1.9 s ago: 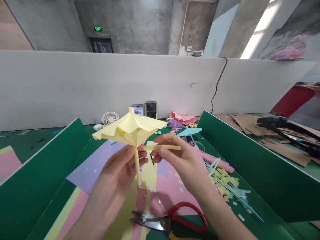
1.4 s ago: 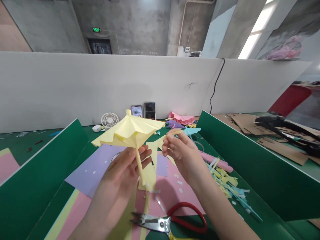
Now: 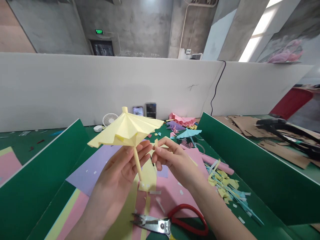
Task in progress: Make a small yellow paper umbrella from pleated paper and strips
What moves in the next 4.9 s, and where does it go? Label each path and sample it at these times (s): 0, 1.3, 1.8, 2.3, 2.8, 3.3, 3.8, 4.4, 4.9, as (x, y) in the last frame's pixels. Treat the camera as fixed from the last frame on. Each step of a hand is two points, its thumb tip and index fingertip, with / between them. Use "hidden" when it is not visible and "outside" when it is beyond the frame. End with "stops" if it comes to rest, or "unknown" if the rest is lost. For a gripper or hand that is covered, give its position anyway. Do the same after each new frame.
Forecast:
yellow pleated paper umbrella: (129, 132) (144, 141) (144, 142) (142, 139) (136, 135) (137, 136) (136, 139) (136, 138) (140, 147)
thin yellow paper strip: (157, 143) hidden (154, 157) (153, 155) (161, 159) (158, 149) (175, 168) (162, 155) (166, 154)
left hand: (133, 145)/(141, 146) (143, 155)/(146, 156) (144, 155)/(148, 155) (142, 152)/(147, 159) (138, 148)/(143, 147) (140, 148)/(147, 151) (140, 156)/(144, 159) (140, 153)/(148, 157) (148, 161)/(143, 151)
right hand: (155, 146)/(158, 152) (158, 160)/(158, 163) (155, 159)/(155, 162) (154, 158)/(154, 158) (155, 148)/(151, 154) (158, 151)/(151, 155) (183, 174)/(177, 175) (153, 160)/(156, 164) (150, 158)/(155, 161)

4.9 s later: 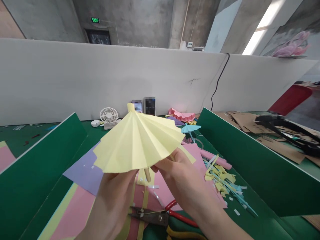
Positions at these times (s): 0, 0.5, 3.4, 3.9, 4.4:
yellow pleated paper umbrella: (137, 142) (127, 138) hidden (146, 153) (131, 136)
left hand: (146, 157)/(141, 146) (138, 151)/(134, 147) unknown
right hand: (148, 153)/(153, 157) (152, 154)/(163, 157) (155, 155)/(153, 154) (149, 161)/(150, 147) (155, 149)/(160, 158)

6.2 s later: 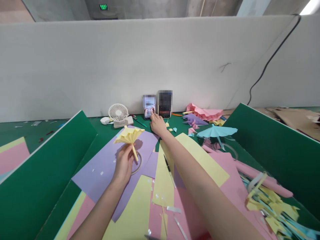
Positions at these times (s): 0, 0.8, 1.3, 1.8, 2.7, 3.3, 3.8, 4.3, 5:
yellow pleated paper umbrella: (130, 137) (131, 138) (132, 138) (132, 138) (132, 137) (133, 138) (132, 137) (132, 137) (127, 130)
thin yellow paper strip: hidden (160, 121) (163, 137) (162, 135) hidden hidden hidden hidden (161, 123)
left hand: (134, 145)/(133, 144) (135, 146)/(134, 145) (135, 146)/(134, 145) (135, 146)/(135, 145) (135, 145)/(136, 145) (135, 144)/(136, 145) (135, 144)/(136, 145) (135, 144)/(136, 145) (131, 138)/(132, 138)

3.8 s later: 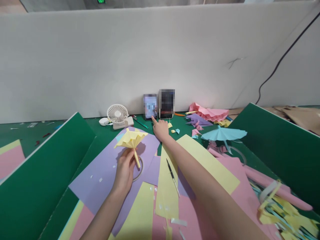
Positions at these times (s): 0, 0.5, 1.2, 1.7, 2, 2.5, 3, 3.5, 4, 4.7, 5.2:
yellow pleated paper umbrella: (132, 141) (132, 141) (126, 135) (134, 139) (136, 139) (135, 139) (138, 141) (140, 141) (136, 142) stops
thin yellow paper strip: hidden hidden (164, 127) (156, 144) (159, 145) (159, 144) (157, 148) (159, 150) (161, 151) (162, 146) (156, 148)
left hand: (135, 149)/(136, 150) (135, 149)/(136, 150) (131, 144)/(132, 144) (138, 148)/(140, 146) (140, 149)/(143, 147) (139, 149)/(140, 148) (141, 151)/(143, 151) (144, 152)/(148, 148) (140, 152)/(142, 150) stops
right hand: (154, 126)/(155, 121) (153, 124)/(154, 119) (152, 131)/(153, 133) (150, 144)/(142, 147) (150, 146)/(142, 147) (151, 146)/(147, 153) (155, 148)/(150, 145) (156, 150)/(149, 152) (155, 150)/(153, 154) (155, 147)/(160, 150) (156, 148)/(154, 151)

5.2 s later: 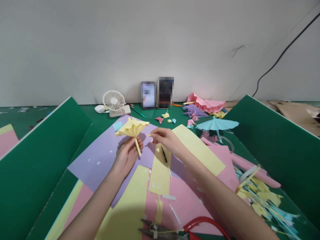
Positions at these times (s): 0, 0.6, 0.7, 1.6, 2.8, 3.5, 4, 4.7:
right hand: (152, 135)/(150, 138) (157, 120)/(155, 109) (154, 115)/(152, 105) (148, 109)/(147, 99) (148, 110)/(147, 101) (151, 103)/(151, 98) (149, 104)/(147, 99) (147, 106)/(143, 100)

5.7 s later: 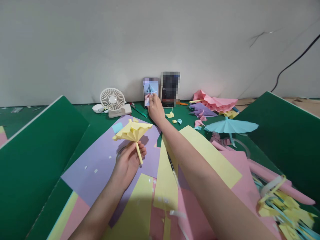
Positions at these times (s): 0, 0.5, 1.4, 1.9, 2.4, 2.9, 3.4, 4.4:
right hand: (150, 104)/(149, 95) (149, 108)/(145, 98) (147, 110)/(144, 99) (150, 105)/(146, 97) (156, 112)/(153, 103) (150, 108)/(147, 97) (149, 111)/(147, 101) (164, 143)/(162, 139)

